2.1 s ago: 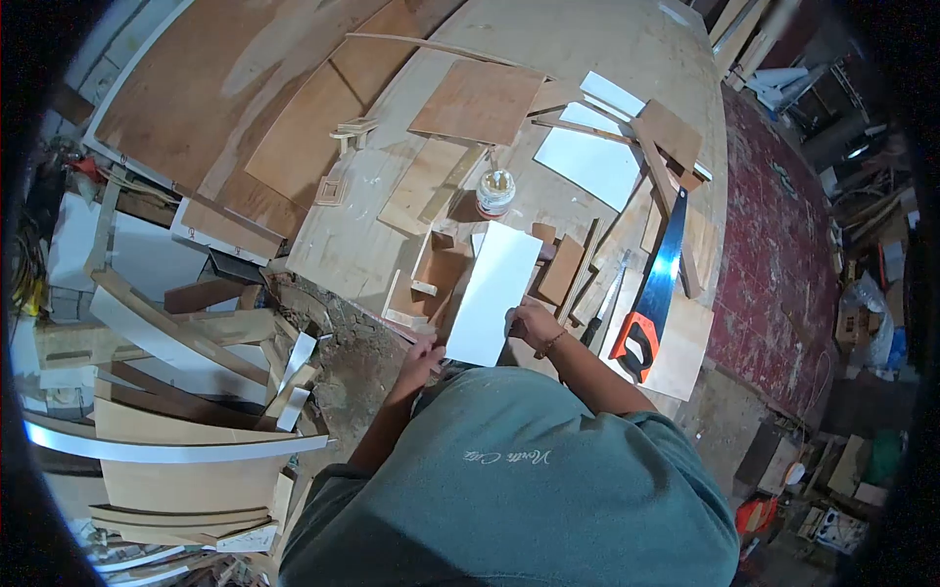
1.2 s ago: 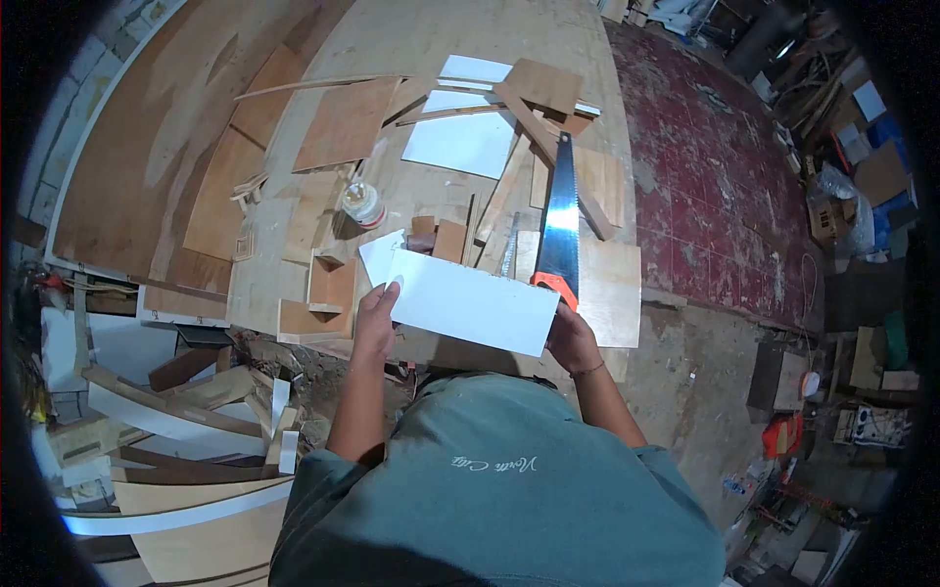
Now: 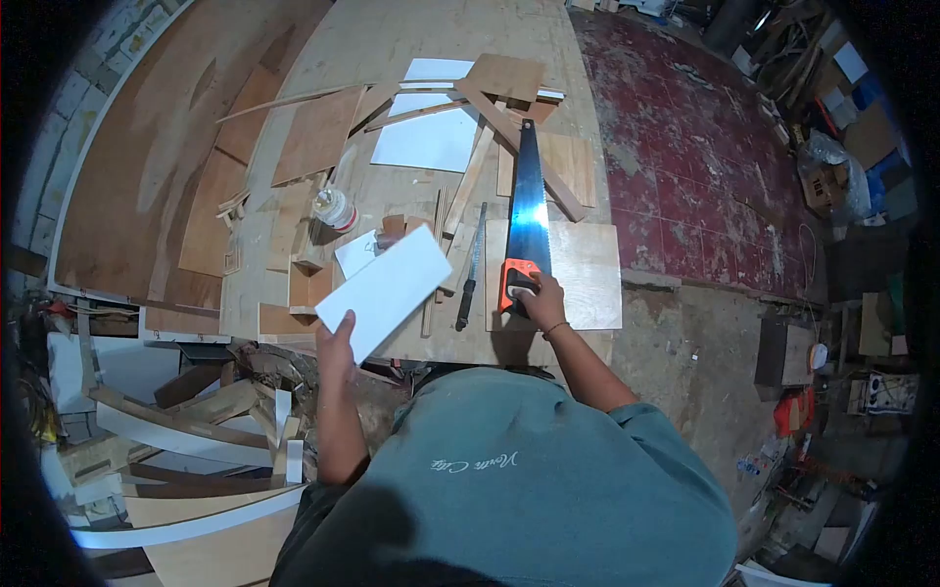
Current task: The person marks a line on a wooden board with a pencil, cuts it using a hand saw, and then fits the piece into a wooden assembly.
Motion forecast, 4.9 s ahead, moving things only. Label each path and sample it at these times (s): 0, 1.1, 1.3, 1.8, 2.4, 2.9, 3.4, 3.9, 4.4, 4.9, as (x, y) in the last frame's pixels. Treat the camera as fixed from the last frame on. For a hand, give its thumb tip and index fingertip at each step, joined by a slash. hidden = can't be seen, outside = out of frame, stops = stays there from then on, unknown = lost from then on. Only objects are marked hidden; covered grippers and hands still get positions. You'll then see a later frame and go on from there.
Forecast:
narrow plywood board with one white face: (385, 292) (385, 284) (378, 286) (353, 286) (321, 294) (313, 280) (305, 258) (304, 248) (337, 227) (328, 227)
L-shaped wooden box assembly: (297, 304) (297, 304) (297, 304) (297, 304) (303, 308) (304, 302) (322, 295) (323, 295) (348, 289) (348, 296)
left hand: (351, 312)/(352, 305) (379, 334)/(379, 323) (374, 342)/(368, 317) (305, 355)/(280, 348) (299, 346)/(299, 334) (292, 288)/(308, 282) (293, 284)/(320, 280) (285, 280)/(317, 265) (304, 271)/(333, 264) (303, 274)/(324, 262)
right hand: (516, 287)/(533, 266) (390, 279)/(404, 263) (377, 275)/(388, 265) (363, 266)/(342, 283) (316, 283)/(316, 292) (300, 285)/(315, 272) (304, 270)/(308, 284) (304, 271)/(313, 262) (345, 250)/(339, 260) (345, 266)/(333, 257)

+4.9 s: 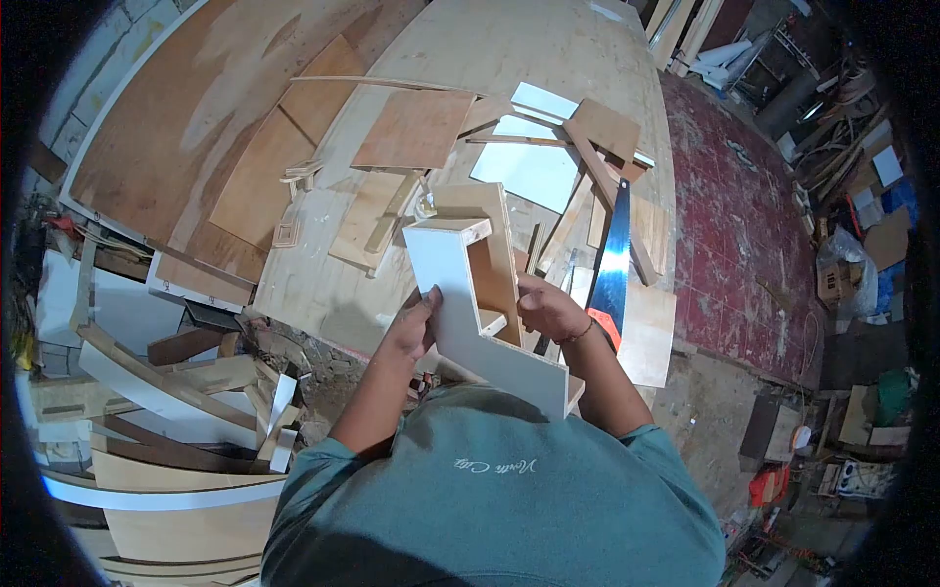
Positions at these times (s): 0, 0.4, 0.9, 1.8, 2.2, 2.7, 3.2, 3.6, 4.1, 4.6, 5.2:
narrow plywood board with one white face: (499, 249) (498, 254) (476, 293) (532, 286) (547, 287) (554, 285) (563, 288) (575, 280) (584, 279) (584, 276) (603, 274)
L-shaped wooden box assembly: (473, 320) (469, 319) hidden hidden hidden hidden (516, 346) (533, 350) (534, 343) (536, 333) (548, 345)
right hand: (523, 300)/(485, 280) (516, 309)/(483, 277) (471, 296)/(485, 241) (532, 397)/(542, 325) (544, 400)/(559, 336) (557, 401)/(567, 334) (580, 401)/(566, 342) (571, 378)/(568, 323) (582, 370)/(580, 310) (580, 392)/(582, 328) (583, 379)/(611, 306)

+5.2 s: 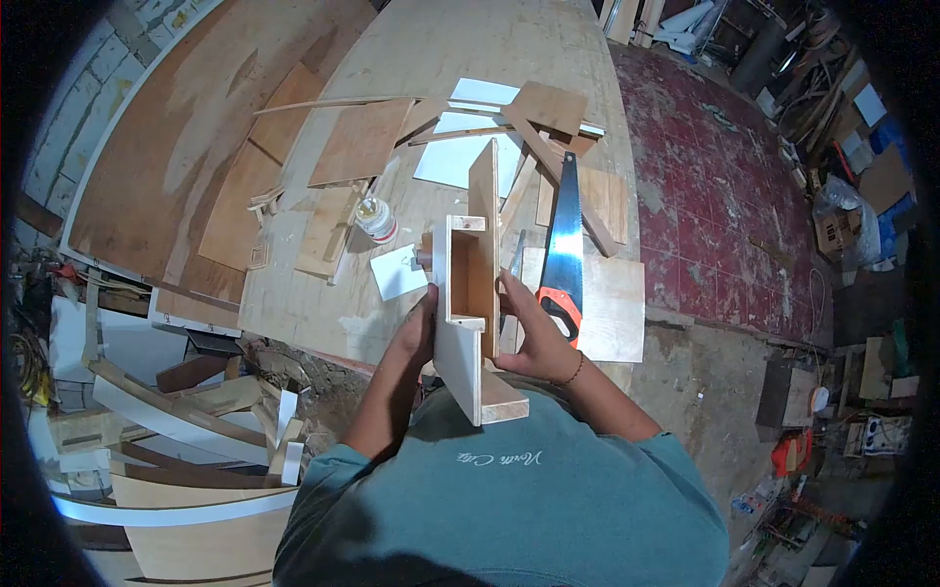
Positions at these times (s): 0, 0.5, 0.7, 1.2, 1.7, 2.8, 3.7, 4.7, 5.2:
narrow plywood board with one white face: (489, 242) (490, 244) (497, 247) (497, 220) (502, 210) (506, 201) (470, 235) (429, 262) (429, 262)
L-shaped wooden box assembly: (463, 323) (460, 324) (467, 329) (474, 336) (472, 334) (482, 334) (440, 323) (317, 319) (333, 325)
left hand: (429, 283)/(463, 284) (427, 284)/(463, 286) (431, 287)/(465, 284) (435, 293)/(455, 288) (445, 298)/(438, 275) (438, 293)/(438, 280) (395, 284)/(408, 285) (301, 306)/(319, 293) (317, 323)/(329, 315)
right hand: (491, 353)/(499, 273) (501, 310)/(510, 245) (487, 300)/(495, 248) (493, 312)/(491, 269) (517, 313)/(495, 274) (517, 342)/(513, 255) (490, 313)/(480, 244) (381, 323)/(374, 284) (359, 350)/(341, 340)

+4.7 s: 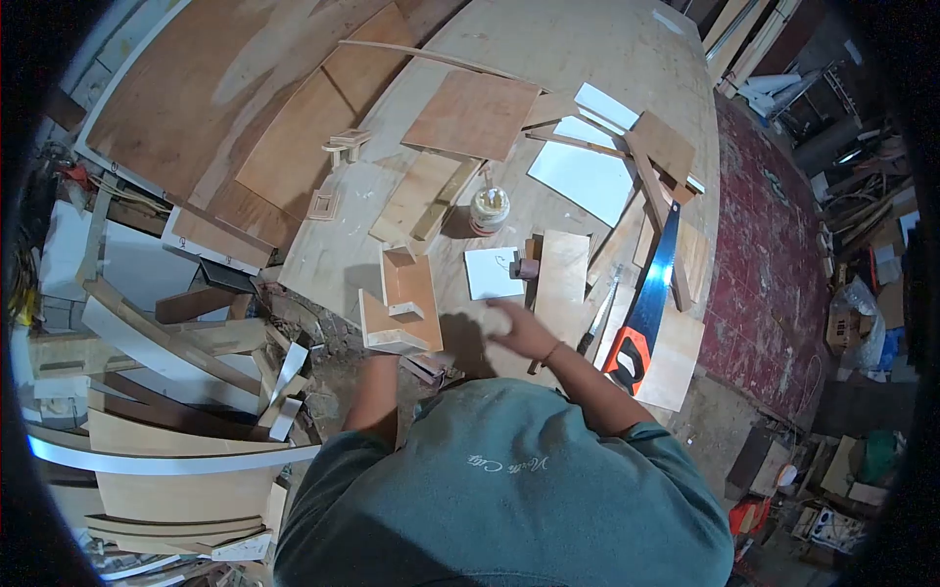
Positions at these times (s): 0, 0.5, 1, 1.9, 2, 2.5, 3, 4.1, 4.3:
narrow plywood board with one white face: (561, 282) (561, 282) (561, 282) (576, 308) (579, 321) (551, 341) (548, 341) (627, 372) (616, 368)
hand saw with orange handle: (649, 304) (649, 304) (649, 304) (649, 304) (649, 304) (645, 304) (648, 307) (679, 386) (690, 387)
left hand: (384, 288)/(408, 277) (391, 307)/(406, 300) (401, 318)/(405, 304) (526, 330)/(516, 329) (547, 324)/(538, 319) (534, 341)/(530, 327) (532, 342)/(529, 328) (608, 369)/(602, 357) (596, 366)/(590, 353)
right hand: (491, 338)/(492, 292) (441, 351)/(423, 336) (456, 331)/(445, 311) (581, 325)/(578, 330) (587, 339)/(585, 344) (620, 377)/(631, 360) (622, 373)/(629, 368) (680, 403)/(684, 403) (687, 405)/(692, 404)

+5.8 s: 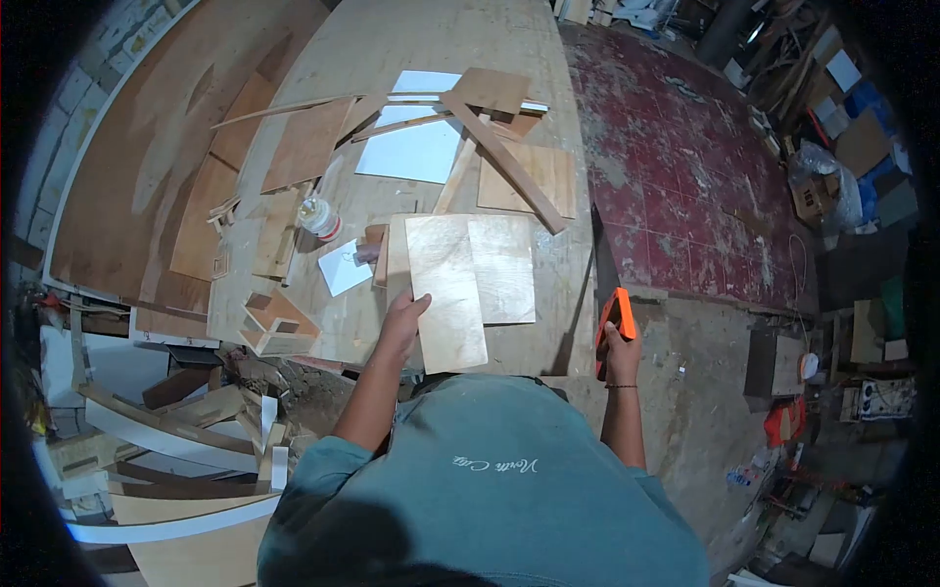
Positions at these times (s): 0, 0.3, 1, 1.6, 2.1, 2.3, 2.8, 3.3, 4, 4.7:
narrow plywood board with one white face: (446, 293) (538, 290) (591, 314) (581, 318) (580, 317) (582, 318) (581, 318) (578, 310) (587, 308) (586, 305)
hand saw with orange handle: (608, 279) (659, 293) (654, 306) (640, 296) (652, 305) (638, 307) (650, 320) (660, 308) (664, 321) (664, 317)
left hand: (428, 295)/(434, 285) (525, 303)/(528, 291) (581, 325)/(579, 281) (569, 326)/(590, 273) (565, 328)/(588, 273) (566, 328)/(590, 273) (565, 326)/(590, 270) (568, 314)/(587, 266) (576, 325)/(594, 268) (574, 325)/(591, 269)
right hand: (607, 321)/(613, 325) (655, 332)/(662, 326) (647, 357)/(654, 343) (633, 355)/(643, 331) (638, 368)/(650, 342) (629, 370)/(642, 343) (639, 389)/(647, 362) (641, 375)/(656, 352) (653, 377)/(665, 356) (653, 379)/(661, 358)

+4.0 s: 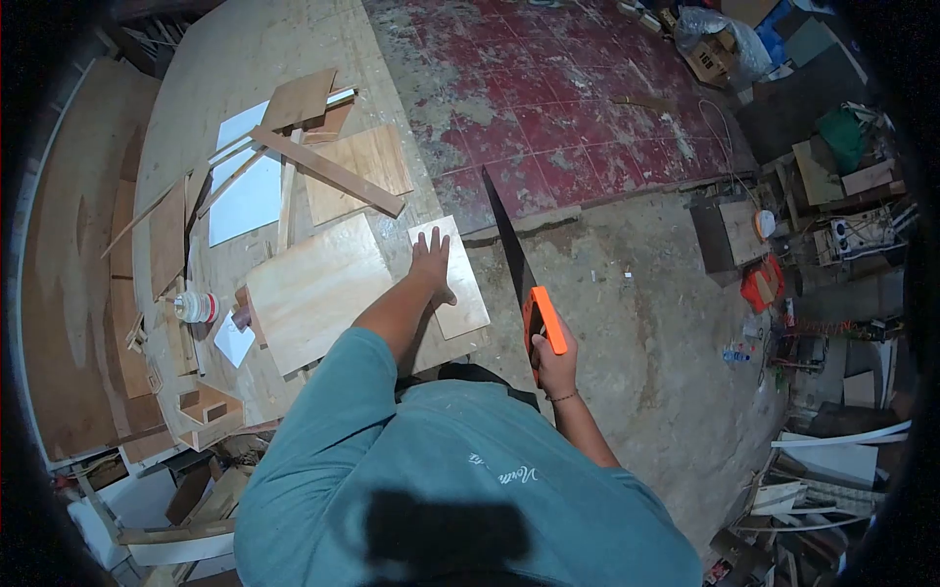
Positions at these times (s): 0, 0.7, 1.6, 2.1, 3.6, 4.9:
hand saw with orange handle: (521, 271) (520, 267) (477, 257) (464, 264) (471, 255) (464, 249)
left hand: (449, 302)/(445, 234) (450, 300)/(446, 236) (446, 286)/(443, 223) (443, 285)/(438, 230) (442, 278)/(438, 221) (443, 276)/(436, 224)
right hand: (536, 338)/(545, 307) (536, 340)/(542, 311) (505, 326)/(509, 291) (491, 337)/(495, 296) (504, 333)/(502, 294) (500, 319)/(495, 283)

